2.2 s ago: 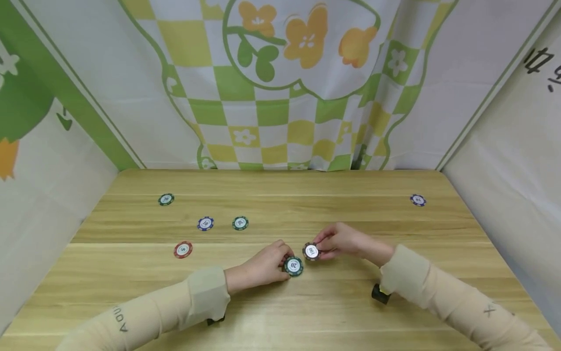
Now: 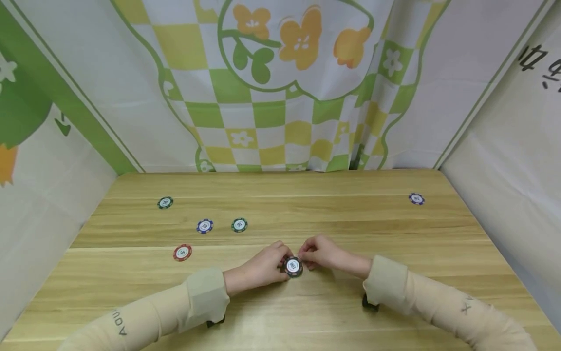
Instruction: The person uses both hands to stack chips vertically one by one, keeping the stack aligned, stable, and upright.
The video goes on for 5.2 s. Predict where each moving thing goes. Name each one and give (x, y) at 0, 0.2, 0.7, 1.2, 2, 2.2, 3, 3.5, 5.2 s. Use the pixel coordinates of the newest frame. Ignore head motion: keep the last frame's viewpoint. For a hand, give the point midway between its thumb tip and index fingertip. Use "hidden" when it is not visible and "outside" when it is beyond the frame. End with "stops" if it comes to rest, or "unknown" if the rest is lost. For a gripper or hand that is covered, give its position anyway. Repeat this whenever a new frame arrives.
right hand: (292, 254) (298, 247) (317, 234) (337, 221) (371, 206) (379, 203) (398, 196) (400, 197) unknown

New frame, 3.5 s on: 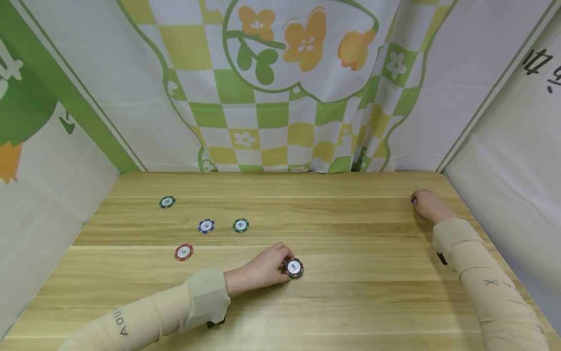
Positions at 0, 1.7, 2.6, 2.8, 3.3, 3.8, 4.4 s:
blue poker chip: (415, 201) hidden (365, 232) (357, 236) (340, 244) (324, 252) (310, 257)

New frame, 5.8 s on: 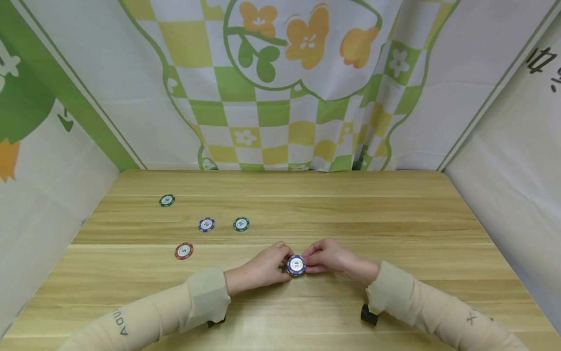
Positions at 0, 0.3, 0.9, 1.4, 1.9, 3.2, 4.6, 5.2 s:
green poker chip: (241, 224) (241, 224) (241, 224) (241, 224) (241, 224) hidden (244, 233) (249, 243)
left hand: (284, 266) (284, 266) (285, 266) (285, 266) (284, 265) (245, 225) (242, 234) (248, 239)
right hand: (295, 258) (294, 260) (292, 259) (291, 267) stops

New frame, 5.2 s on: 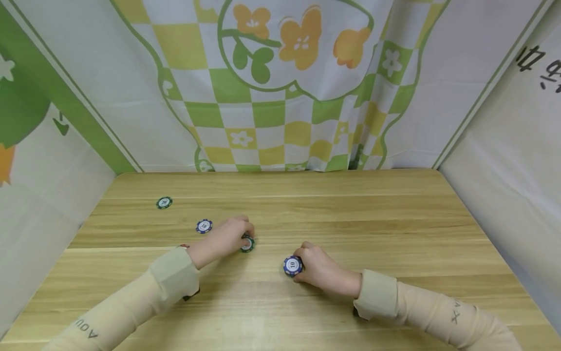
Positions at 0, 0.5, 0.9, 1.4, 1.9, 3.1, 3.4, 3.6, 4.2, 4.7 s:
green poker chip: (246, 244) (254, 246) (265, 250) (276, 257) (282, 257) (291, 264) stops
left hand: (245, 239) (252, 241) (262, 244) (271, 249) (274, 248) (281, 255) (282, 255) (283, 255) (283, 255) (277, 253)

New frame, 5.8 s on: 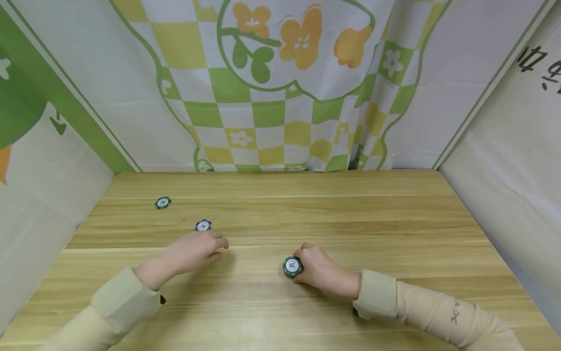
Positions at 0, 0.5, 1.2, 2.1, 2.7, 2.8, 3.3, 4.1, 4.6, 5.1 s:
red poker chip: hidden hidden (181, 253) (184, 257) (188, 261) (192, 261) (207, 264) (232, 268) (253, 266) (264, 262)
left hand: (218, 250) (198, 248) (186, 251) (185, 255) (189, 256) (192, 257) (205, 261) (229, 262) (246, 258) (255, 254)

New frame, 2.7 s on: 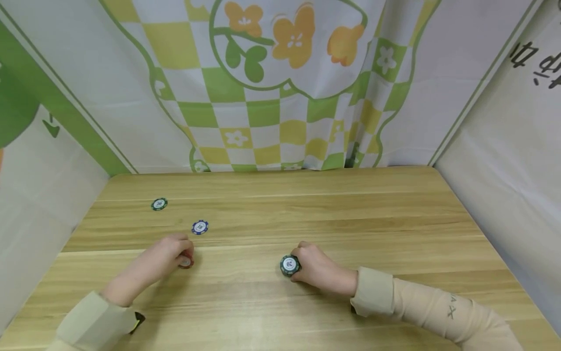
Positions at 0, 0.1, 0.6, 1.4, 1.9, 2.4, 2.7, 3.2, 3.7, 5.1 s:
red poker chip: (185, 261) (189, 261) (204, 265) (229, 268) (249, 266) (261, 262) (268, 259) (278, 262) (284, 262) (289, 264)
left hand: (186, 257) (188, 258) (202, 262) (226, 262) (242, 258) (252, 254) (259, 252) (269, 253) (274, 254) (280, 256)

